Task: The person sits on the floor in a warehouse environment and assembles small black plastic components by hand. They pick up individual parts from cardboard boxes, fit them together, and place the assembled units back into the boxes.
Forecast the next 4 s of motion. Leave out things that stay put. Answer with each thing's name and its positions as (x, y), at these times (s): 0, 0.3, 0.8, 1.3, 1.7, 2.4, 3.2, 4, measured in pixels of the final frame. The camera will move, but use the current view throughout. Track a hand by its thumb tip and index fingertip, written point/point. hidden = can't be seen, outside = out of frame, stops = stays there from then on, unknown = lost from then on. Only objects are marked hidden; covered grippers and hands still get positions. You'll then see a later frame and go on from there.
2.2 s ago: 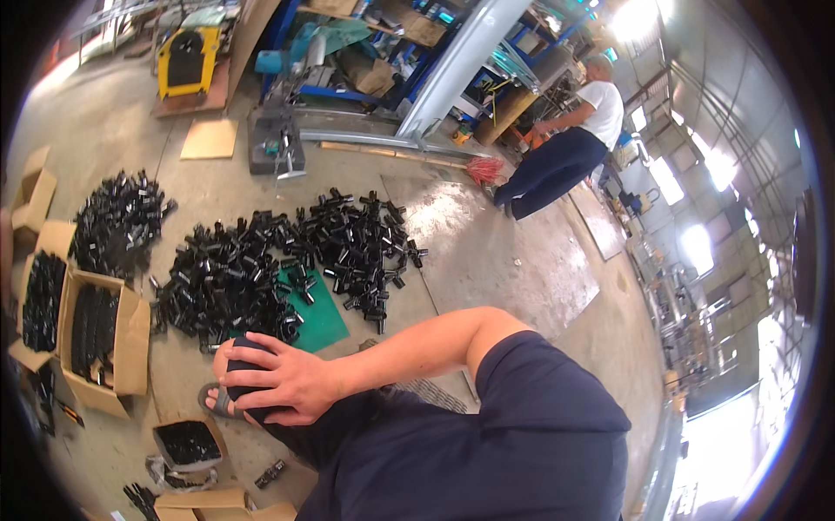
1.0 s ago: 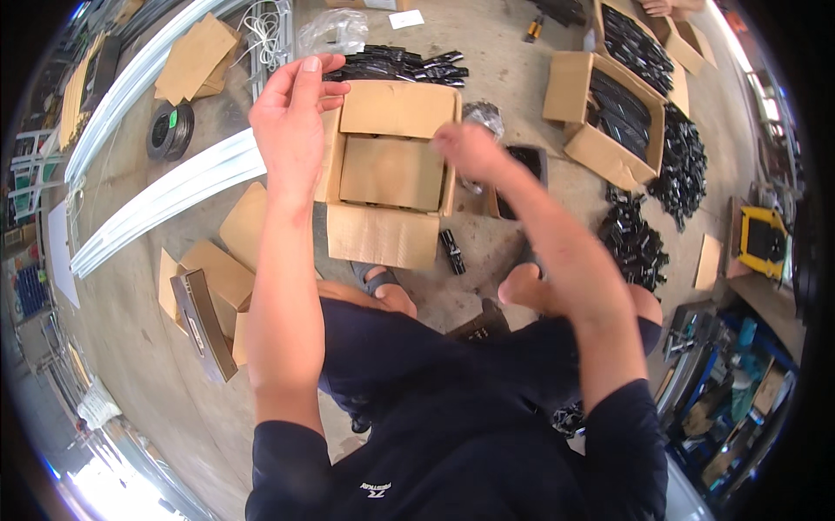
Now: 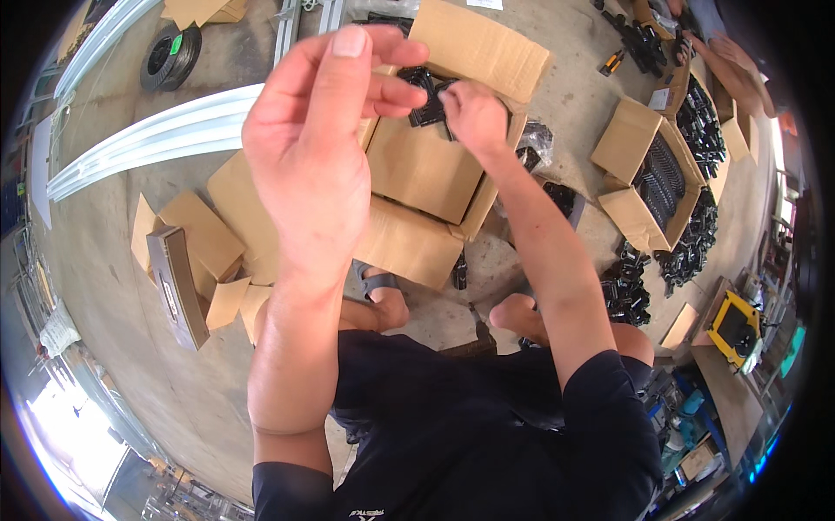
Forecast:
angled black clamp half: hidden hidden hidden (440, 156) (458, 193) (383, 155) (553, 233) (512, 265)
angled black clamp half: hidden hidden hidden hidden hidden hidden (598, 248) (520, 282)
left hand: (347, 35)/(387, 37) (342, 89)/(397, 70) (325, 84)/(371, 66) (384, 86)/(418, 79) (468, 186)/(470, 187) (418, 166)/(447, 147) (574, 252)/(575, 239) (518, 277)/(518, 263)
right hand: (442, 100)/(455, 88) (449, 132)/(451, 117) (444, 142)/(446, 121) (442, 172)/(446, 165) (490, 199)/(478, 185) (406, 169)/(418, 156) (568, 291)/(593, 278) (622, 374)/(636, 360)

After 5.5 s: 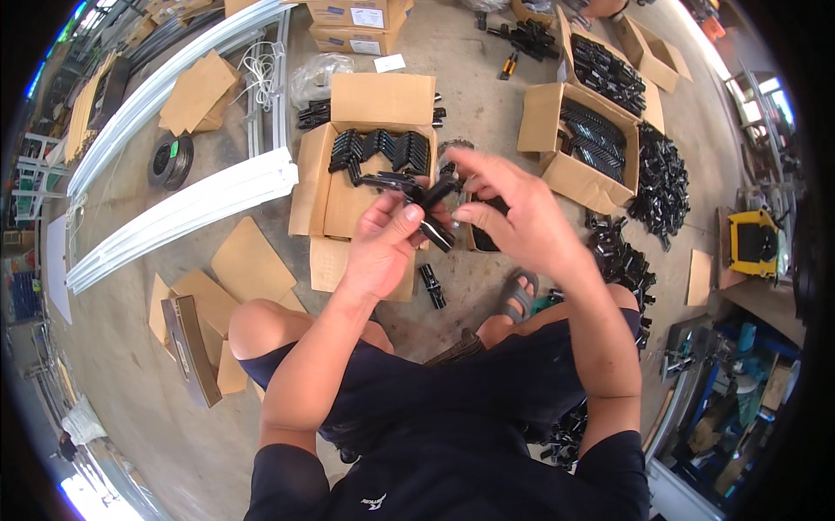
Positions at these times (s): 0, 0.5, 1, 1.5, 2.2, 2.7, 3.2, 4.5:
angled black clamp half: (398, 186) (400, 187) (402, 189) (435, 221) (421, 198) (427, 192) (433, 187) hidden
angled black clamp half: (434, 208) (442, 193) (445, 193) (440, 190) (437, 180) (439, 187) (447, 168) (449, 208)
left hand: (414, 208)/(422, 185) (420, 206)/(429, 173) (427, 212)/(430, 179) (458, 231)/(426, 176) (438, 207)/(401, 152) (442, 209)/(411, 146) (445, 202)/(414, 135) (446, 234)/(436, 176)
right hand: (464, 199)/(458, 166) (462, 203)/(468, 191) (464, 211)/(470, 193) (453, 215)/(453, 200) (489, 228)/(494, 225) (491, 231)/(494, 228) (505, 146)/(506, 133) (465, 228)/(460, 210)

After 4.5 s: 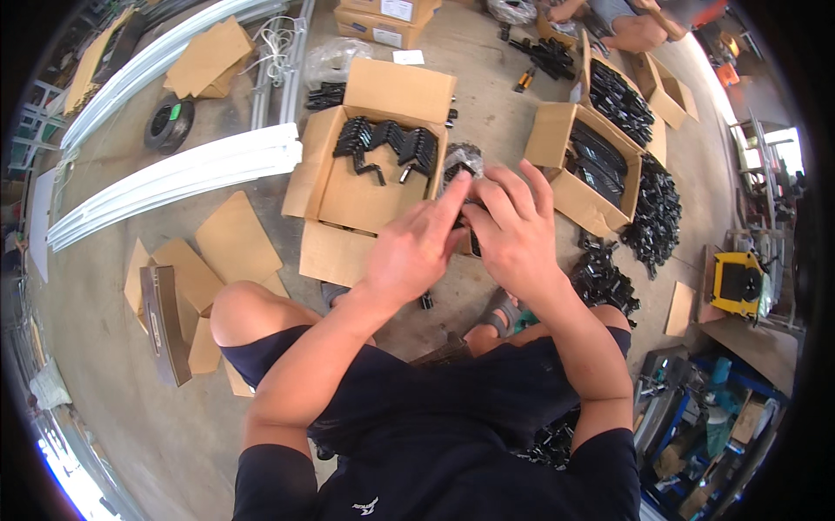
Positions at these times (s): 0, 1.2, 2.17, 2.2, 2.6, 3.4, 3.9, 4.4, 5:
angled black clamp half: hidden (345, 135) (382, 126) (381, 125) (409, 138) stops
angled black clamp half: (466, 208) (384, 143) (416, 136) (416, 134) (444, 148) (459, 143) stops
left hand: (456, 235)/(461, 174) (345, 158)/(351, 145) (382, 140)/(387, 135) (383, 138)/(386, 133) (412, 154)/(414, 150) (424, 155)/(423, 144) (426, 153)/(422, 140) (429, 153)/(423, 140) (427, 154)/(426, 146)
right hand: (478, 231)/(477, 212) (461, 202)/(462, 201) (445, 182)/(444, 181) (445, 181)/(444, 180) (465, 182)/(462, 171) (458, 158)/(454, 152) (449, 150)/(445, 146) (449, 151)/(448, 154) (450, 150)/(448, 156)

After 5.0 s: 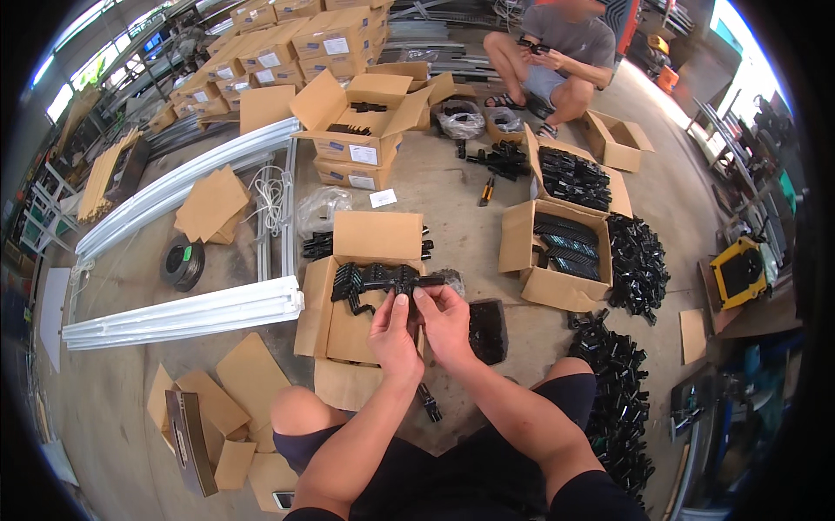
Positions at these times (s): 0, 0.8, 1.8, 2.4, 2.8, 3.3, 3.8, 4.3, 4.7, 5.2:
angled black clamp half: (389, 284) hidden (389, 280) (406, 330) (402, 317) (403, 314) (352, 294) (344, 289) (341, 289) (339, 297)
angled black clamp half: (425, 281) (424, 281) (427, 278) (421, 320) (437, 322) (440, 322) (393, 292) (380, 290) (376, 287) (380, 302)
right hand: (418, 290)/(418, 295) (417, 291)/(417, 295) (420, 291)/(419, 294) (436, 326)/(433, 278) (433, 333)/(436, 306) (432, 333)/(434, 306) (453, 316)/(459, 317) (481, 345)/(484, 341) (436, 349)/(440, 349) (431, 402)/(442, 386)

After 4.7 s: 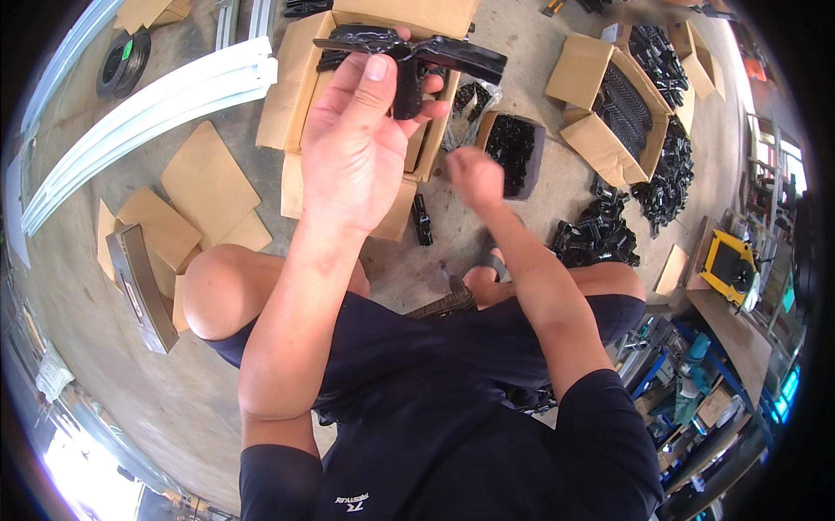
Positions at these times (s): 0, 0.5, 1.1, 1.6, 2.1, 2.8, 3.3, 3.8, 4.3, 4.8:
angled black clamp half: (372, 47) (363, 63) (471, 110) (487, 131) (502, 194) (517, 200) (528, 204) (493, 213) (478, 216) (475, 168)
angled black clamp half: (453, 59) (453, 91) (513, 175) (530, 182) (563, 204) (534, 274) (549, 205) (535, 198) (517, 198) (501, 154)
straight black clamp piece: (423, 220) (429, 210) (563, 170) (541, 177) (556, 227) (584, 289) (589, 223) (534, 188) (504, 187) (505, 157)
left hand: (377, 57)/(404, 39) (360, 59)/(407, 45) (480, 128)/(498, 115) (504, 179)/(510, 156) (508, 215)/(522, 188) (544, 251)/(559, 196) (526, 221)/(542, 181) (520, 184)/(525, 158) (495, 174)/(505, 174) (497, 174)/(487, 139)
right hand: (452, 160)/(456, 160) (423, 219)/(440, 202) (542, 160)/(552, 122) (511, 208)/(539, 156) (539, 231)/(553, 173) (561, 291)/(577, 238) (550, 236)/(577, 188) (571, 121)/(564, 115) (496, 162)/(500, 161) (497, 155)/(498, 149)

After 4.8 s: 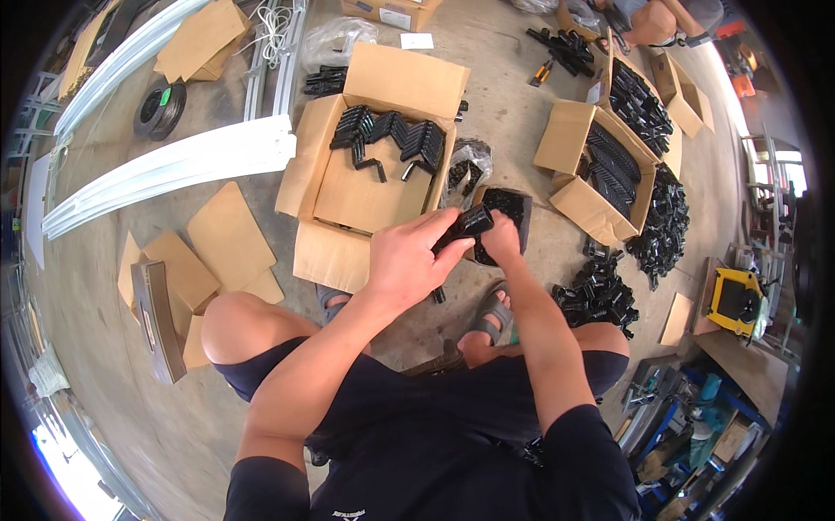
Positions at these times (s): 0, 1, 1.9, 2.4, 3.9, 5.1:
angled black clamp half: (447, 237) hidden (449, 243) (448, 243) (430, 233) (437, 257)
angled black clamp half: (470, 224) (463, 232) (480, 234) (491, 249) (457, 205) (468, 249)
straight black clamp piece: (463, 227) (457, 229) (472, 231) (478, 231) (431, 189) (444, 227)
left hand: (466, 242)/(457, 213) (451, 249)/(454, 219) (470, 254)/(471, 225) (476, 253)/(470, 225) (432, 187)/(421, 180) (439, 227)/(430, 216)
right hand: (488, 226)/(489, 220) (472, 249)/(468, 233) (491, 248)/(487, 209) (494, 240)/(495, 206) (460, 179)/(463, 176) (480, 227)/(475, 215)

